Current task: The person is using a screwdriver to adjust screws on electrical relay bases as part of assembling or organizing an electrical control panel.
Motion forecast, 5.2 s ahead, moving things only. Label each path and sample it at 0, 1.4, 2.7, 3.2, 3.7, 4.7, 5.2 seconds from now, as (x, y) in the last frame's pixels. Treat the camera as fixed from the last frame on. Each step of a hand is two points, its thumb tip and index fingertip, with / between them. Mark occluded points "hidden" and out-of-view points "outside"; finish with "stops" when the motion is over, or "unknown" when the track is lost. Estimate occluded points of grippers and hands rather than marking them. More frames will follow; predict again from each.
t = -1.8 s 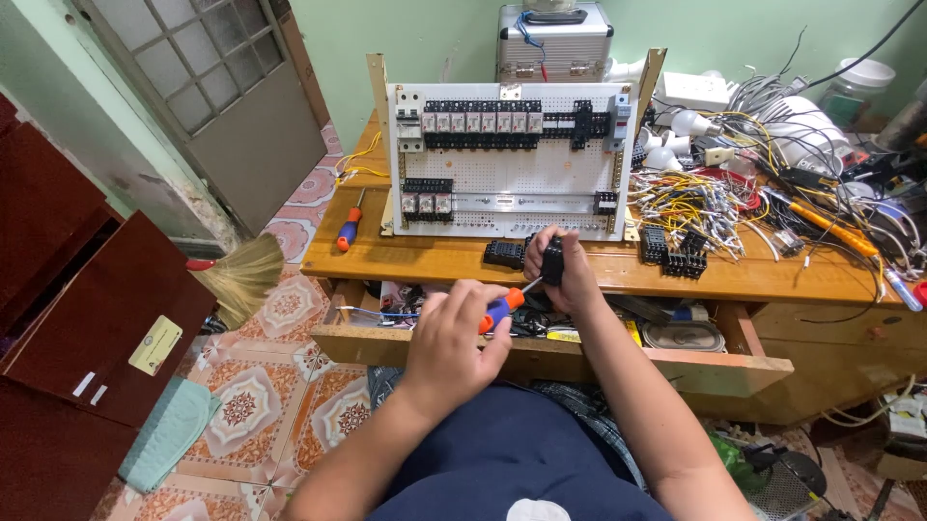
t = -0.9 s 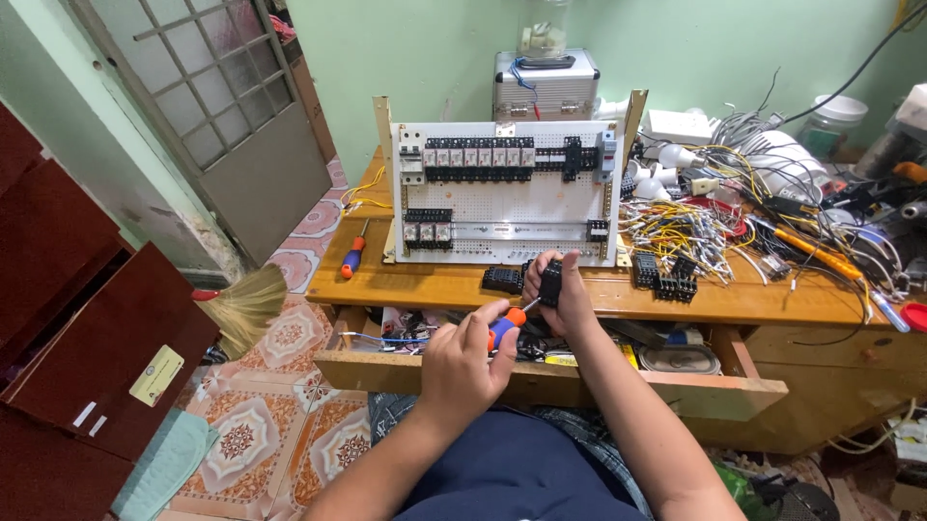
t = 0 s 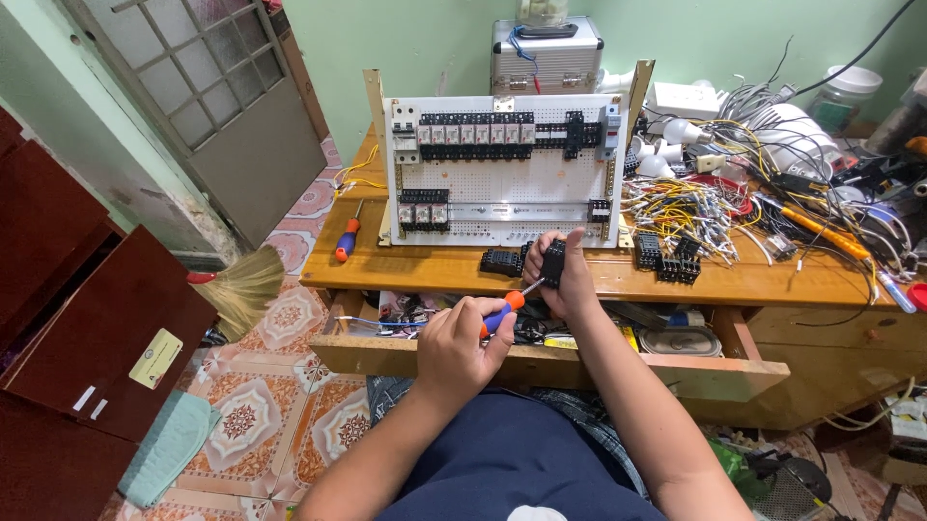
left hand: (516, 319)/(500, 310) (519, 323)/(506, 283) (520, 324)/(508, 314) (514, 321)/(507, 308) (520, 329)/(504, 282) (520, 326)/(511, 320) (530, 327)/(523, 316)

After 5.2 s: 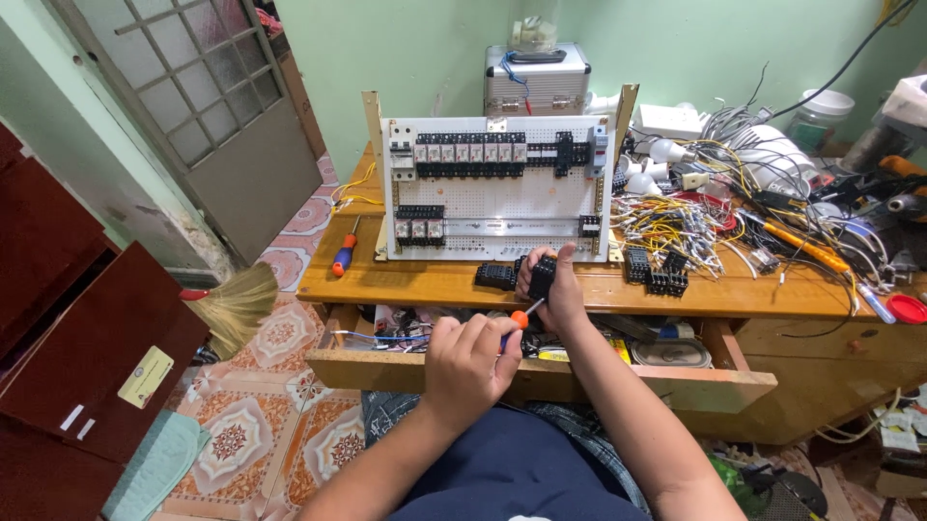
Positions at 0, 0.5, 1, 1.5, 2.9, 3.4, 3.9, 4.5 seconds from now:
orange and blue screwdriver: (517, 321) (514, 320) (512, 320) (492, 321) (506, 319) (504, 318) (504, 320) (514, 319)
left hand: (523, 336)/(515, 326) (512, 342)/(501, 300) (517, 338)/(502, 302) (489, 332)/(479, 332) (509, 336)/(496, 303) (506, 333)/(496, 301) (509, 335)/(494, 324) (515, 341)/(517, 317)

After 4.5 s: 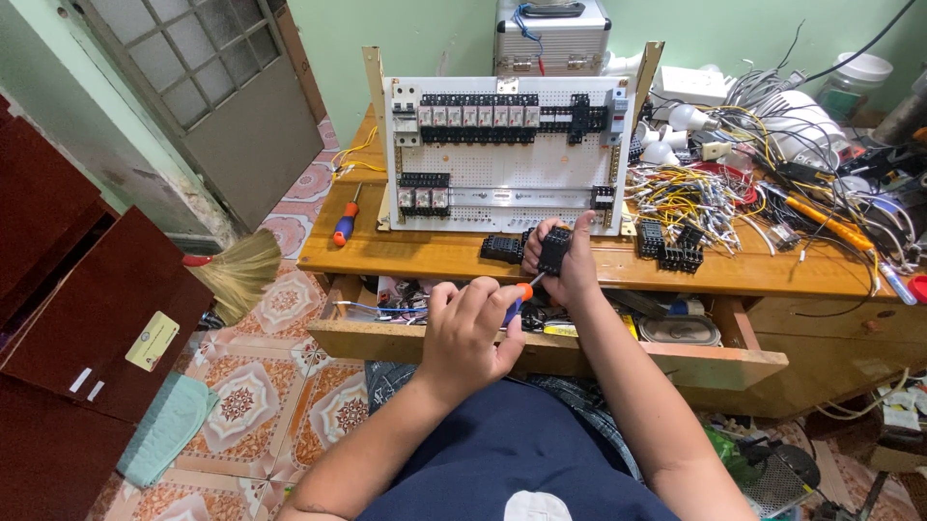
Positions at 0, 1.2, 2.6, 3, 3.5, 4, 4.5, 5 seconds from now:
orange and blue screwdriver: (520, 294) (518, 295) (494, 290) (430, 265) (444, 272) (447, 271) (451, 265) (466, 282)
black relay base: (555, 250) (557, 250) (556, 247) (592, 224) (580, 254) stops
black relay base: (676, 258) (676, 258) (676, 258) (676, 258) (676, 258) (675, 252) (681, 237) (580, 272)
left hand: (520, 317)/(523, 292) (519, 314)/(514, 300) (483, 302)/(477, 289) (394, 263)/(404, 264) (405, 268)/(414, 268) (407, 266)/(418, 269) (411, 268)/(426, 268) (424, 288)/(435, 285)
right hand: (598, 213)/(543, 235) (601, 213)/(546, 234) (602, 215)/(549, 226) (614, 211)/(619, 206) (576, 262)/(594, 230) (650, 263)/(673, 234) (683, 222)/(693, 215) (598, 271)/(572, 246)

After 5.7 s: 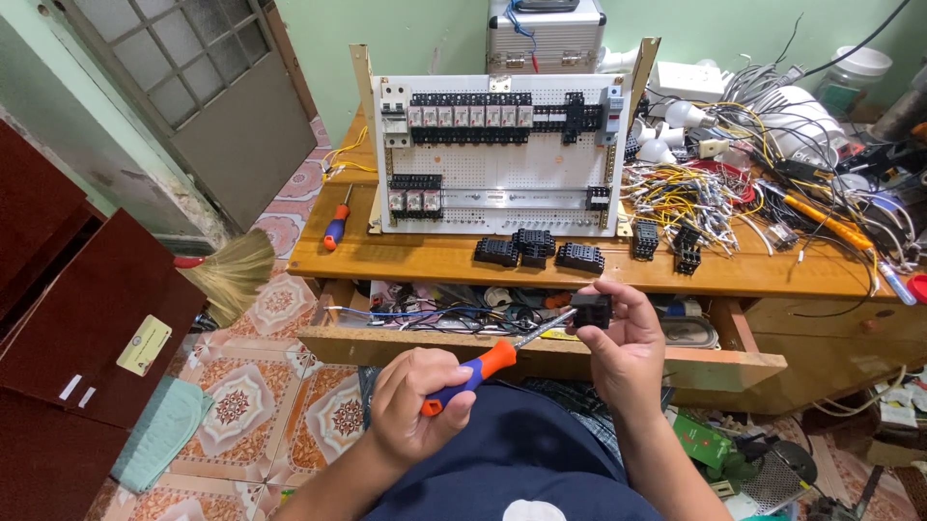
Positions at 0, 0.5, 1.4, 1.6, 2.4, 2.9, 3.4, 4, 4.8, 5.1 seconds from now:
orange and blue screwdriver: (500, 357) (505, 362) (529, 355) (527, 356) (525, 357) (523, 375) (511, 361) (490, 347) stops
black relay base: (591, 311) (594, 316) (597, 296) (593, 298) (586, 296) (603, 315) (611, 325) (595, 329) stops
left hand: (468, 397)/(461, 371) (479, 402)/(469, 376) (518, 400)/(516, 384) (515, 398)/(513, 383) (515, 403)/(505, 391) (505, 428)/(493, 395) (474, 392)/(464, 364) (454, 362)/(443, 339) (449, 369)/(435, 355) (453, 374)/(439, 361)
right hand: (581, 330)/(599, 287) (577, 341)/(605, 298) (593, 311)/(612, 285) (587, 312)/(606, 284) (598, 299)/(583, 269) (613, 330)/(620, 299) (612, 339)/(632, 317) (594, 340)/(609, 310) (593, 347)/(603, 313) (595, 348)/(601, 309)

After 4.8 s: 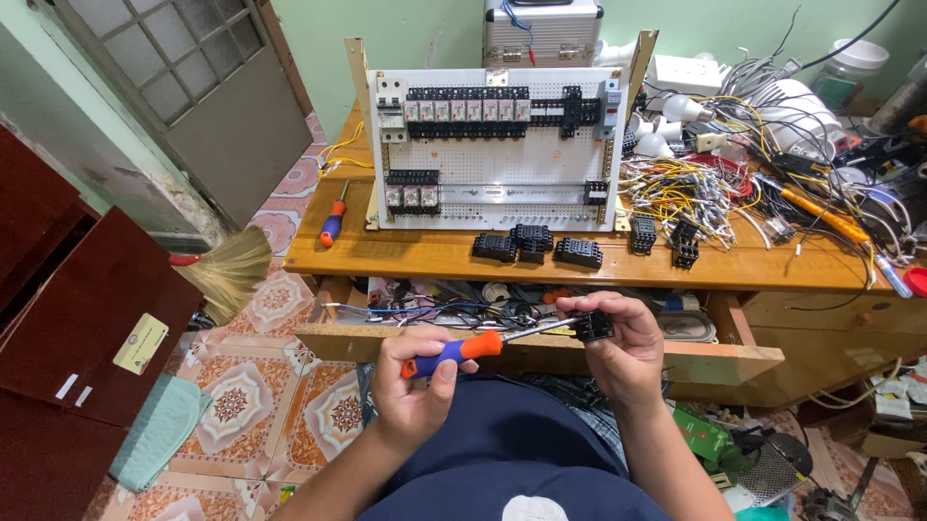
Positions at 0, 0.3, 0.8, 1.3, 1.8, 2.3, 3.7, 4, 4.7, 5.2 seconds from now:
orange and blue screwdriver: (485, 344) (488, 346) (486, 347) (482, 346) (481, 345) (485, 348) (501, 352) (494, 349) (499, 349) (506, 357)
black relay base: (592, 327) (593, 325) (592, 338) (593, 345) (591, 341) (593, 336) (605, 323) (602, 326) (597, 308) (595, 307)
left hand: (450, 365)/(435, 352) (454, 370)/(439, 357) (447, 362)/(440, 352) (436, 354)/(435, 332) (440, 364)/(427, 305) (447, 370)/(444, 339) (478, 378)/(469, 357) (458, 372)/(448, 330) (476, 376)/(462, 345) (487, 390)/(473, 370)
right hand: (594, 342)/(603, 308) (595, 343)/(601, 304) (586, 353)/(591, 324) (580, 360)/(591, 331) (585, 356)/(589, 326) (585, 350)/(591, 323) (614, 339)/(608, 297) (611, 342)/(605, 302) (607, 326)/(598, 282) (606, 321)/(596, 280)

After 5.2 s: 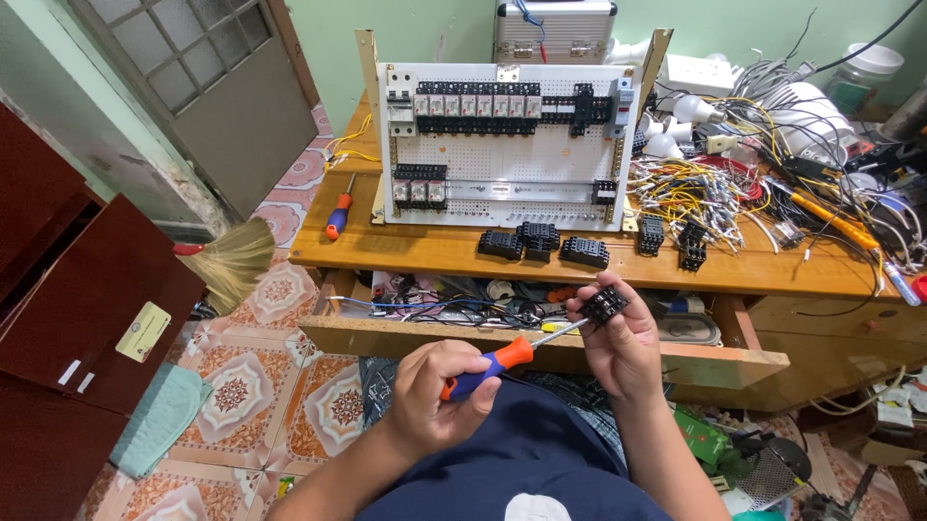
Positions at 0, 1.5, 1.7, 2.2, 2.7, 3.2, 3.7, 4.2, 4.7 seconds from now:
orange and blue screwdriver: (514, 353) (515, 362) (513, 359) (516, 365) (520, 374) (521, 375) (503, 360) (446, 324) (435, 320)
black relay base: (603, 305) (607, 319) (604, 317) (602, 309) (604, 314) (605, 316) (604, 328) (603, 297) (556, 232)
left hand: (495, 386)/(481, 365) (491, 410)/(478, 361) (489, 398)/(476, 353) (493, 400)/(472, 378) (502, 410)/(487, 394) (502, 413)/(488, 399) (466, 376)/(460, 349) (411, 346)/(397, 326) (399, 338)/(388, 322)
right hand: (614, 320)/(604, 278) (612, 334)/(612, 299) (611, 333)/(611, 296) (615, 321)/(604, 283) (615, 327)/(604, 287) (614, 331)/(605, 291) (608, 344)/(610, 309) (606, 308)/(610, 282) (540, 235)/(551, 213)

